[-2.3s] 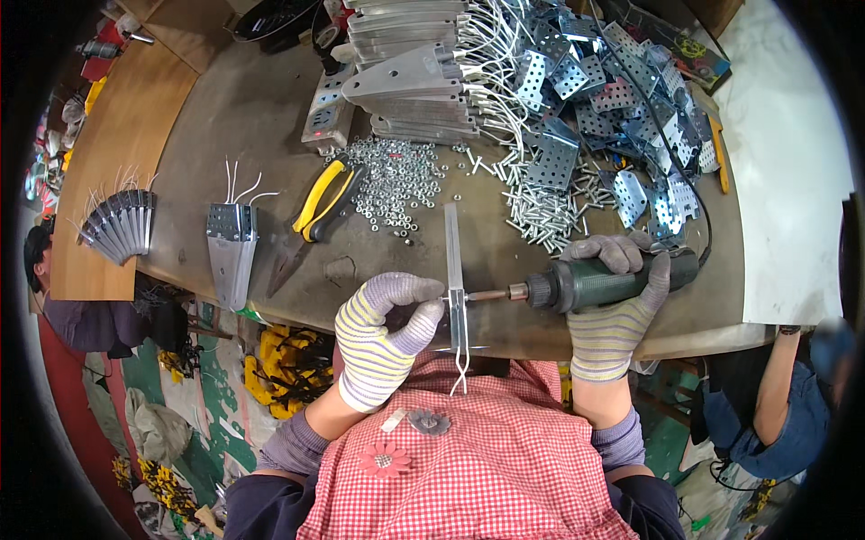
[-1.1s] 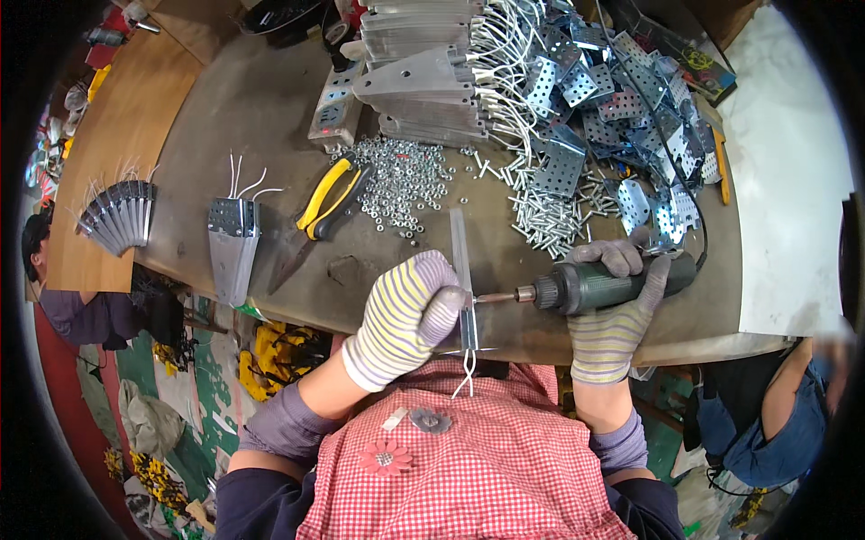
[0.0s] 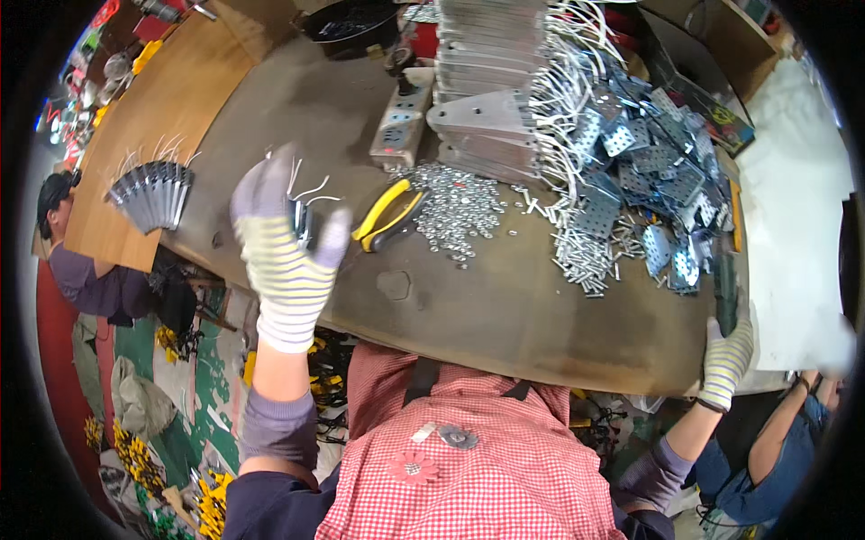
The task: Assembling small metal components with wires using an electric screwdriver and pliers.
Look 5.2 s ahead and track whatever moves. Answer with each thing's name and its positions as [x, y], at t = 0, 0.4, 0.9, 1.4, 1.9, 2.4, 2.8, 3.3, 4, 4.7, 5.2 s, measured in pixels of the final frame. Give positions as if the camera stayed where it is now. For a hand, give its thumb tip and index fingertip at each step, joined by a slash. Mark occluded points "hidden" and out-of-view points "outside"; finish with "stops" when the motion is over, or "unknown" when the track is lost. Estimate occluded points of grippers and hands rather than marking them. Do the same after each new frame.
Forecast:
dark green electric screwdriver: [726, 290] [726, 292] [724, 313] stops
wired metal plate with perforated covers: [286, 248] [258, 247] stops
tapered metal plate with white wires: [480, 113] [488, 108] [500, 227] [534, 331] [512, 335] [509, 324] [511, 327] [517, 331] [532, 340] [540, 371] [620, 292]
perforated metal cover: hidden hidden hidden [588, 312] [519, 292] [513, 280] [517, 279] [526, 286] [542, 291] [566, 288] [633, 243]
small silver screws: hidden hidden hidden hidden hidden hidden [613, 288] [560, 310] [600, 304] hidden hidden
left hand: [331, 206]/[292, 149] [498, 148]/[499, 85] [518, 182]/[518, 187] [547, 338]/[545, 289] [509, 305]/[530, 301] [505, 292]/[526, 289] [509, 292]/[528, 290] [516, 298]/[527, 297] [521, 309]/[541, 308] [539, 346]/[553, 323] [584, 197]/[601, 181]
right hand: [719, 323]/[742, 291] [721, 305]/[743, 285] [627, 186]/[623, 177] [625, 317]/[628, 287] [599, 296]/[589, 266] [613, 302]/[608, 271] [615, 297]/[619, 265] [567, 320]/[582, 273] [594, 316]/[627, 271] [534, 369]/[533, 314] [597, 320]/[641, 268]

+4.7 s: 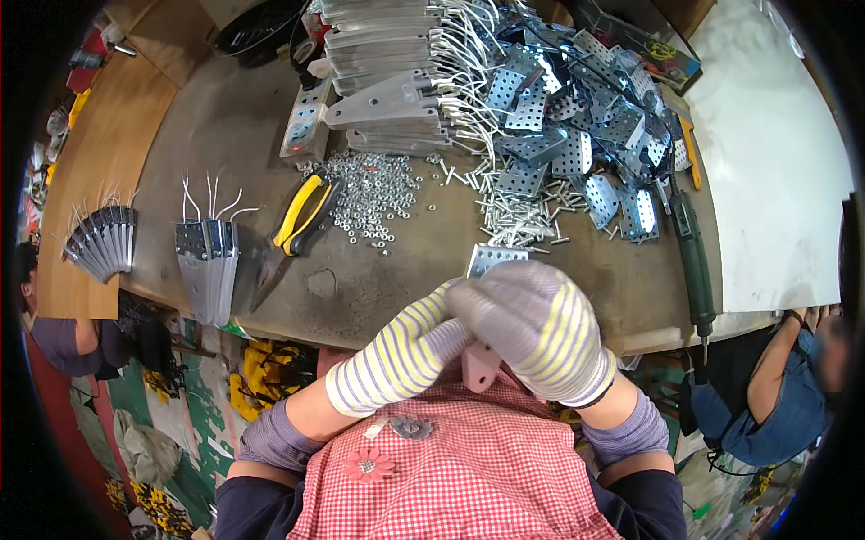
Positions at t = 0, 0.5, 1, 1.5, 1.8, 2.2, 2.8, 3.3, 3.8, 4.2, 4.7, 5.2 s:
dark green electric screwdriver: [692, 262] [692, 262] [692, 262] [692, 262] [692, 262] [692, 262] [684, 261] [592, 268] stops
tapered metal plate with white wires: [482, 354] [566, 252] [507, 298] [454, 300] [458, 288] [443, 308] stops
perforated metal cover: [497, 259] [574, 198] hidden hidden hidden hidden hidden hidden hidden hidden hidden hidden
perforated metal cover: hidden hidden [490, 270] [439, 249] [443, 245] [439, 266] stops
left hand: [477, 327]/[495, 298] [513, 157]/[528, 137] [462, 261]/[464, 237] [405, 242]/[400, 214] [426, 267]/[397, 197] [448, 299]/[427, 228] [450, 302]/[429, 233] [448, 304]/[425, 234] [368, 267]/[362, 229] [347, 270]/[349, 255] [420, 293]/[416, 279] [423, 290]/[418, 281]
right hand: [477, 352]/[459, 294] [546, 287]/[588, 223] [519, 321]/[500, 221] [463, 343]/[455, 239] [450, 345]/[473, 245] [487, 350]/[491, 270] [711, 260]/[684, 226] [654, 240]/[634, 234] [655, 248]/[630, 219] [652, 242]/[627, 217] [653, 243]/[632, 231] [652, 244]/[629, 233]

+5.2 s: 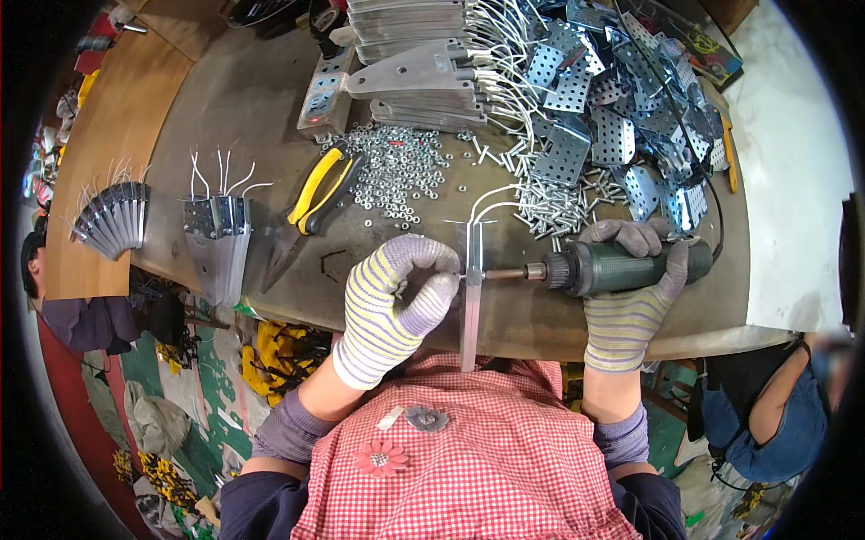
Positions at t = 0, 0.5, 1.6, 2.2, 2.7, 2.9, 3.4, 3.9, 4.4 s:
tapered metal plate with white wires: [472, 294] [471, 296] [471, 266] [472, 266] [473, 265] [473, 263] [463, 265] stops
perforated metal cover: [469, 250] [467, 249] [470, 311] [473, 310] [478, 310] [475, 309] [461, 310] stops
left hand: [449, 278]/[444, 267] [464, 272]/[458, 267] [447, 341]/[449, 262] [500, 354]/[484, 242] [501, 352]/[495, 251] [450, 311]/[432, 232] [384, 249]/[388, 234] [442, 293]/[434, 281] [447, 296]/[434, 287]

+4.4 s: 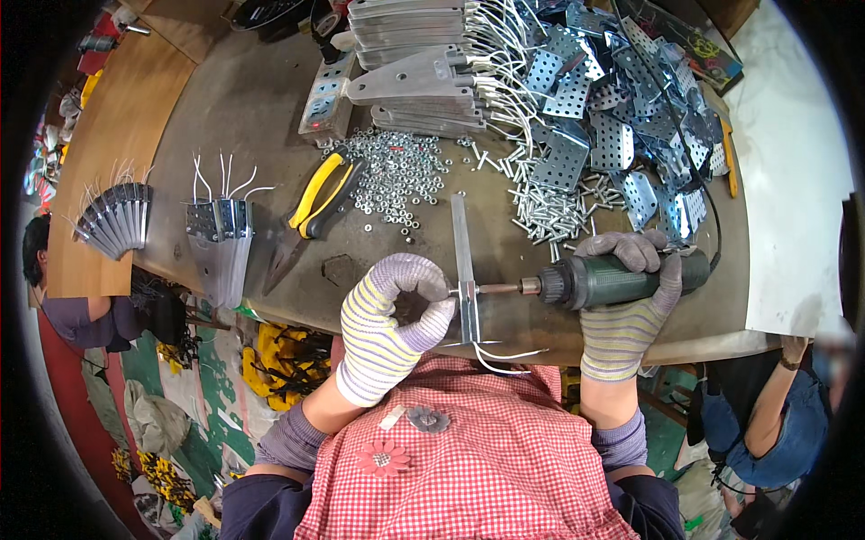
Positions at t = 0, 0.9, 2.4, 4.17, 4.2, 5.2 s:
dark green electric screwdriver: [619, 279] [616, 278] [617, 276] [742, 237] [740, 241] [731, 270]
tapered metal plate with white wires: [465, 270] [463, 270] hidden [186, 255] stops
tapered metal plate with white wires: [404, 77] [404, 77] [404, 77] [404, 77] [404, 77] [447, 220]
yellow and black pliers: [315, 209] [315, 209] [373, 281] [326, 210] stops
left hand: [446, 299]/[433, 291] [463, 284]/[450, 283] [488, 298]/[448, 147] [228, 237]/[159, 215] [227, 237]/[155, 219] [413, 144]/[464, 163]

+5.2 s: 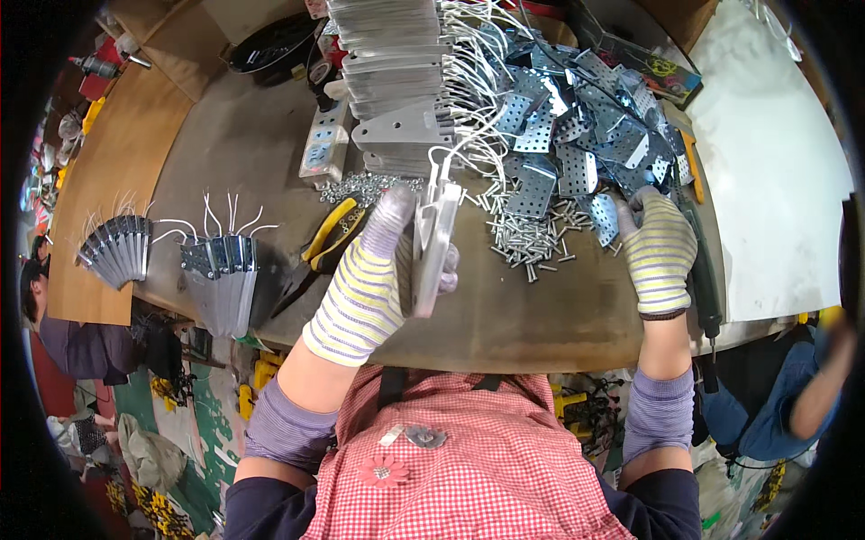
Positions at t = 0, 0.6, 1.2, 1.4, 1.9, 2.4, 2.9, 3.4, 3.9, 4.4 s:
tapered metal plate with white wires: [434, 250] [486, 312] [449, 325] [441, 323] [446, 322] [460, 325] [470, 333] [486, 352] [623, 265] [592, 275]
perforated metal cover: [632, 213] [543, 277] [452, 278] [445, 276] [453, 275] [465, 283] [480, 283] [574, 251] [641, 226] [598, 213]
small silver screws: hidden hidden hidden [574, 245] [560, 261] [502, 296] [506, 298] hidden hidden hidden
left hand: [403, 186]/[446, 201] [490, 299]/[510, 269] [432, 295]/[462, 290] [427, 293]/[456, 289] [442, 293]/[462, 287] [453, 303]/[456, 296] [460, 308]/[474, 300] [488, 329]/[496, 297] [572, 190]/[572, 181] [475, 161]/[490, 143]
right hand: [625, 204]/[638, 205] [583, 262]/[593, 257] [568, 261]/[560, 243] [588, 246]/[582, 230] [567, 266]/[564, 240] [518, 298]/[515, 264] [514, 300]/[526, 284] [495, 320]/[498, 300] [637, 286]/[645, 239] [622, 303]/[608, 223]

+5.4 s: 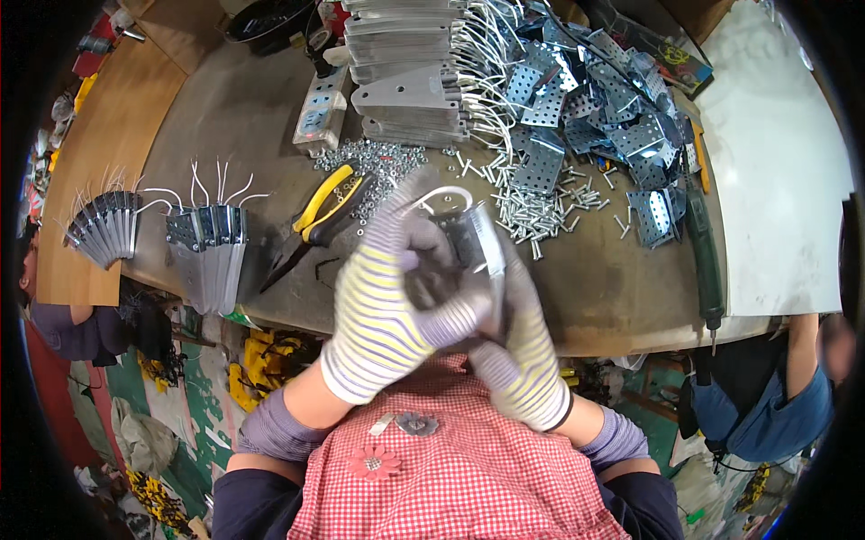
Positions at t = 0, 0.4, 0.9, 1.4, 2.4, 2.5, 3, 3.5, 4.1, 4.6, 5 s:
dark green electric screwdriver: [704, 259] [704, 259] [720, 257] [604, 277] stops
tapered metal plate with white wires: [487, 281] [455, 310] stops
perforated metal cover: [505, 247] [464, 267] [469, 266] [463, 265] [467, 265] [469, 264] [464, 266] stops
perforated metal cover: [462, 240] [453, 268] [459, 266] [453, 265] [457, 265] [460, 265] [455, 267] stops
left hand: [482, 294]/[439, 201] [464, 305]/[442, 236] [472, 308]/[449, 234] [467, 305]/[444, 233] [473, 308]/[441, 225] [466, 312]/[432, 225] [348, 243]/[350, 230] [436, 294]/[433, 279] [445, 278]/[438, 276] [453, 290]/[445, 288] [454, 289]/[446, 287]
right hand: [470, 353]/[495, 240] [639, 276]/[661, 233] [706, 277]/[711, 244] [664, 252]/[643, 240] [660, 256]/[644, 235] [660, 257]/[642, 233] [661, 256]/[640, 225] [662, 254]/[642, 234] [664, 256]/[645, 241] [649, 252]/[637, 243] [653, 255]/[638, 240]

